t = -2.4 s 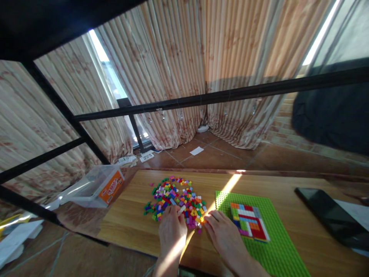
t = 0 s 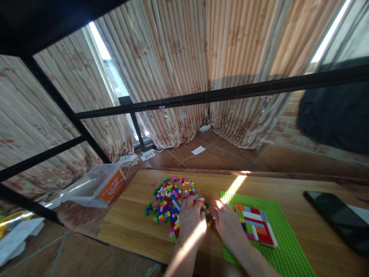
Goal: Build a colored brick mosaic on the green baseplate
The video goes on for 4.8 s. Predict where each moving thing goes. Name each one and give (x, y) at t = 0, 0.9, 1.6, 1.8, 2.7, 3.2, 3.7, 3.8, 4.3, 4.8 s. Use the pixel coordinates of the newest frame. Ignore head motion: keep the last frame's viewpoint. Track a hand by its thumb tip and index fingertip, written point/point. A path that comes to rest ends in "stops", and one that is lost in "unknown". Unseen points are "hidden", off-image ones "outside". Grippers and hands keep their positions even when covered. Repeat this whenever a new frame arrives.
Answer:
green baseplate with brick mosaic: (261, 231) (264, 236) (258, 233) (258, 233) (263, 240) (265, 238) (265, 238) (265, 238) (262, 236) (260, 229)
small dark green brick: hidden (222, 216) (232, 221) (233, 220) (234, 218) (240, 218) hidden hidden hidden hidden
left hand: (202, 213)/(205, 209) (219, 219)/(222, 222) (232, 225)/(236, 220) (233, 226)/(237, 221) (232, 222)/(236, 219) (236, 218)/(239, 219) (240, 217)/(241, 215) (239, 216)/(237, 210) (240, 219)/(238, 213) (218, 205)/(218, 206)
right hand: (216, 208)/(210, 206) (256, 218)/(250, 219) (245, 220)/(242, 224) (247, 218)/(245, 223) (251, 211)/(248, 214) (262, 213)/(255, 213) (264, 212)/(257, 212) (268, 211)/(262, 210) (261, 212)/(259, 206) (259, 206)/(257, 199)

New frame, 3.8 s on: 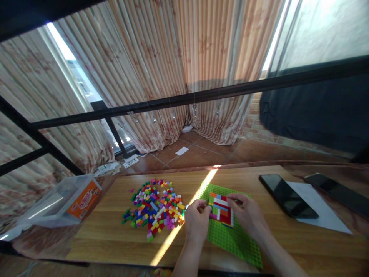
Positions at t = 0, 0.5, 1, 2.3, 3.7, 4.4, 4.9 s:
green baseplate with brick mosaic: (228, 222) (227, 220) (226, 214) (224, 214) (221, 213) stops
left hand: (208, 207)/(207, 202) (209, 209)/(208, 204) (189, 200)/(191, 201) (188, 203)/(191, 204) (210, 213)/(213, 215) (211, 214)/(212, 214) (198, 206)/(200, 211)
right hand: (230, 198)/(227, 198) (226, 200)/(226, 195) (224, 195)/(224, 189) (197, 208)/(190, 207) (221, 201)/(224, 192) (220, 206)/(223, 192) (223, 198)/(227, 187)

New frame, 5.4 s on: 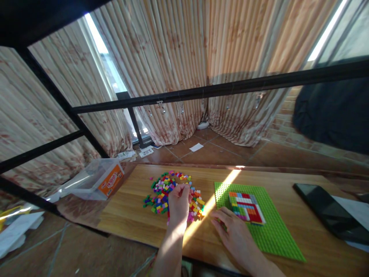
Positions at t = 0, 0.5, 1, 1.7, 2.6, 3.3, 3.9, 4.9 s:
left hand: (190, 186)/(192, 191) (195, 189)/(196, 192) (214, 205)/(218, 209) (230, 217)/(236, 223) (232, 224)/(236, 226) (232, 222)/(235, 226) (231, 220)/(235, 224) (232, 222)/(234, 203)
right hand: (216, 218)/(209, 220) (203, 213)/(203, 216) (235, 211)/(231, 209) (238, 214)/(234, 221) (241, 215)/(237, 221) (244, 212)/(241, 217) (253, 204)/(249, 205) (254, 193)/(252, 204)

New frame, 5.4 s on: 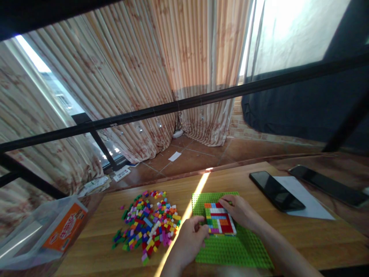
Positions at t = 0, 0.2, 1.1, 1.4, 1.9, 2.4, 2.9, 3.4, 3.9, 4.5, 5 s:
long white brick: (155, 229) (155, 229) (154, 229) (154, 229) (193, 211) (210, 225) (211, 223) (213, 228) stops
left hand: (208, 229)/(211, 224) (210, 229)/(212, 225) (155, 230)/(156, 227) (151, 233)/(154, 232) (191, 213)/(196, 216) (203, 227)/(209, 225) (204, 229)/(211, 222) (208, 232)/(212, 222) (204, 227)/(210, 223) (207, 229)/(209, 225) (208, 230)/(209, 227)
right hand: (220, 200)/(222, 210) (220, 202)/(219, 210) (221, 197)/(220, 201) (223, 197)/(221, 201) (222, 194)/(219, 197) (222, 199)/(219, 203) (218, 210)/(214, 213) (219, 227)/(219, 234) (222, 226)/(225, 235) stops

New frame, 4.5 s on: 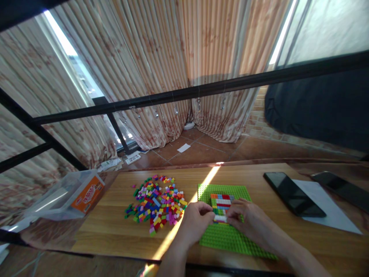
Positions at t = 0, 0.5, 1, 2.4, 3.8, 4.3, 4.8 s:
green baseplate with brick mosaic: (231, 218) (231, 218) (231, 218) (234, 228) (230, 220) (230, 218) (229, 217)
long white brick: (220, 219) (221, 218) (220, 218) (215, 204) stops
left hand: (212, 216)/(215, 214) (213, 217)/(214, 215) (212, 217)/(215, 217) (211, 206)/(210, 195) (221, 212)/(219, 202) (199, 217)/(199, 207) (152, 242)/(150, 232)
right hand: (228, 217)/(232, 226) (228, 218)/(231, 226) (228, 219)/(232, 226) (240, 199)/(238, 207) (239, 226)/(232, 197) unknown

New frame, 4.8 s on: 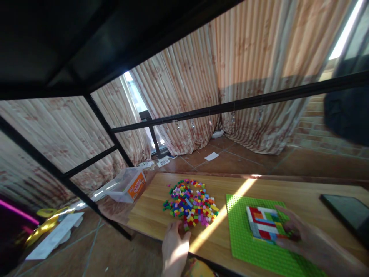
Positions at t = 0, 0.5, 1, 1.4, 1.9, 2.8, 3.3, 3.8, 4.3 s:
long light blue brick: (189, 202) (189, 202) (207, 204) (226, 205) (257, 207) (265, 211) stops
left hand: (186, 234)/(184, 225) (185, 227)/(185, 223) (184, 202)/(190, 201) (187, 201)/(192, 202) (250, 209)/(252, 207) (253, 202)/(257, 201) (257, 204)/(262, 207) (259, 203)/(264, 211) (257, 203)/(264, 211)
right hand: (279, 235)/(275, 208) (280, 231)/(277, 208) (278, 226)/(274, 209) (278, 223)/(275, 207) (277, 212)/(268, 205) (275, 214)/(272, 214) (277, 211)/(276, 209) (273, 208)/(268, 210) (271, 206)/(270, 211)

